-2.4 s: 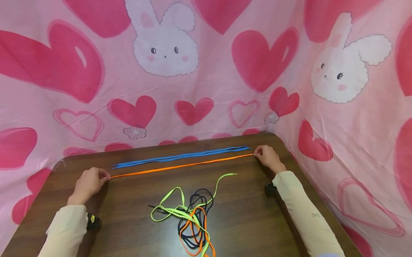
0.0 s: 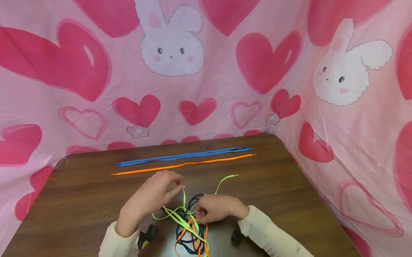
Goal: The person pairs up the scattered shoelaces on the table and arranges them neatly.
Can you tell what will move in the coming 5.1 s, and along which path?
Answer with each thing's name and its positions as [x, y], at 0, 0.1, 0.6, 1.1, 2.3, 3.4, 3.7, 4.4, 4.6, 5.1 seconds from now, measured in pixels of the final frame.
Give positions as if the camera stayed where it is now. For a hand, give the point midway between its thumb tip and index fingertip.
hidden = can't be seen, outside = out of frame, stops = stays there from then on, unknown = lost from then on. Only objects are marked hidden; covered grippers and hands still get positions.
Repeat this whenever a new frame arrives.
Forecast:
orange shoelace: [194, 226] [192, 225] [188, 219] [192, 200] [192, 182] [197, 169] [199, 166] [194, 169] [193, 171] [191, 174]
left hand: [183, 188] [185, 184] [187, 170] [195, 208] [178, 188] [164, 177] [162, 178] [135, 184] [131, 187] [122, 186]
right hand: [201, 224] [200, 226] [186, 224] [189, 206] [204, 190] [232, 169] [242, 165] [253, 160] [253, 161] [258, 166]

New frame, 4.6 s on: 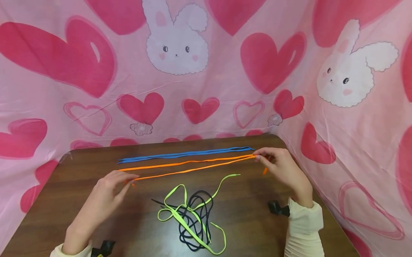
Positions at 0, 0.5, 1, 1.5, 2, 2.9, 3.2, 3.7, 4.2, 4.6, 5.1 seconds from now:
orange shoelace: [195, 168] [193, 171] [192, 174] [190, 171] [190, 173] [187, 171] [188, 169] [187, 164] [187, 164] stops
left hand: [134, 182] [125, 182] [116, 183] [111, 183] [110, 181] [106, 180] [108, 181] [110, 178] [113, 175] [128, 174] [182, 180]
right hand: [255, 160] [259, 166] [265, 169] [266, 166] [267, 165] [264, 164] [263, 163] [261, 159] [261, 159] [252, 159] [216, 193]

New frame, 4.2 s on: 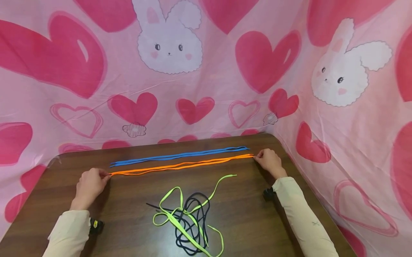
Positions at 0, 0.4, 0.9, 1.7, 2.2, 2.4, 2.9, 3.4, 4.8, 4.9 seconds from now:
neon green shoelace: [188, 212] [188, 212] [188, 212] [195, 203] [197, 186] [198, 185] [200, 182] [201, 175] [207, 174] [207, 174]
left hand: [105, 179] [121, 178] [178, 183] [197, 183] [202, 197] [202, 197] [201, 194] [196, 185] [192, 188] [192, 188]
right hand: [257, 159] [248, 159] [212, 194] [209, 194] [203, 189] [205, 185] [213, 180] [219, 176] [231, 170] [230, 169]

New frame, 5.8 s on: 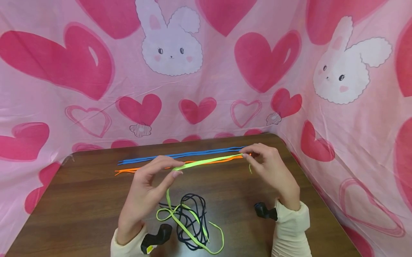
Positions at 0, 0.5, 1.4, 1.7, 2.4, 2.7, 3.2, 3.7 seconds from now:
neon green shoelace: [206, 161] [206, 158] [201, 160] [197, 166] [192, 172] [191, 174] stops
left hand: [180, 172] [173, 167] [157, 171] [148, 180] [128, 183] [121, 184] [117, 184] [116, 184]
right hand: [242, 157] [254, 151] [251, 152] [251, 158] [258, 166] [259, 164] stops

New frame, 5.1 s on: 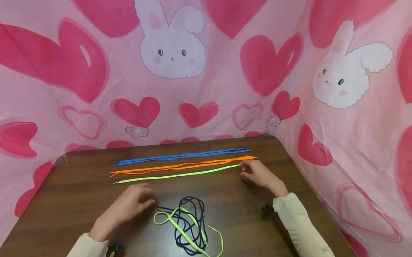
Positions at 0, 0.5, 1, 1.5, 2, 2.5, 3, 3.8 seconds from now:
neon green shoelace: [184, 233] [184, 234] [183, 232] [184, 234] [183, 227] [185, 218] [184, 211] [186, 200]
left hand: [153, 201] [181, 234] [187, 238] [181, 238] [169, 231] [154, 227] [142, 224] [118, 218]
right hand: [241, 172] [210, 214] [188, 251] [191, 251] [199, 239] [214, 224] [228, 210] [249, 192]

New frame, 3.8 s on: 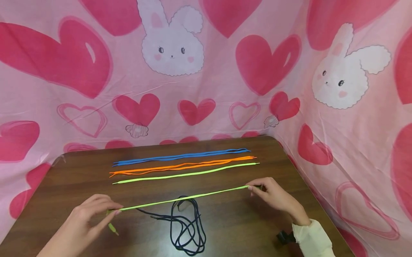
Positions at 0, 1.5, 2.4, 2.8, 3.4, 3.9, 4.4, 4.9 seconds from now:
neon green shoelace: [185, 198] [183, 188] [182, 188] [183, 188] [184, 182] [185, 178] stops
left hand: [117, 215] [93, 199] [93, 202] [97, 204] [101, 197] [104, 192] [105, 190] [110, 186]
right hand: [247, 191] [266, 180] [266, 180] [265, 178] [264, 172] [263, 169] [263, 168] [263, 162]

